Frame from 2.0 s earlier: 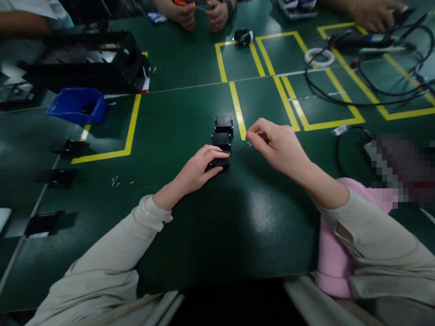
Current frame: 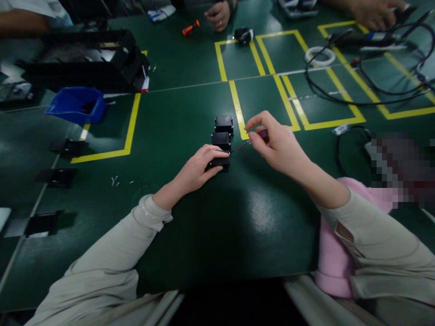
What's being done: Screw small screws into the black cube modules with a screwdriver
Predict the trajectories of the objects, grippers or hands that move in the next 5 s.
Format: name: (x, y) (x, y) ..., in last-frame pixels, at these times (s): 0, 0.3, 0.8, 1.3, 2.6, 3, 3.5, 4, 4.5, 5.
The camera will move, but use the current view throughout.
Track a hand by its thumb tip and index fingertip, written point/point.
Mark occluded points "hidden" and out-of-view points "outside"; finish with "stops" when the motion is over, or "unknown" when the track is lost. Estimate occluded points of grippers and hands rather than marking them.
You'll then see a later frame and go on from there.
left hand: (221, 167)/(228, 157) (220, 167)/(226, 152) (222, 171)/(223, 155) (220, 171)/(224, 155) (229, 166)/(228, 154) stops
right hand: (251, 136)/(246, 132) (248, 137)/(250, 142) (248, 138)/(250, 141) (248, 138)/(247, 139) (250, 139)/(247, 135) (250, 137)/(248, 136) (248, 137)/(249, 136) (248, 136)/(250, 139) (252, 135)/(247, 133) (249, 136)/(250, 139)

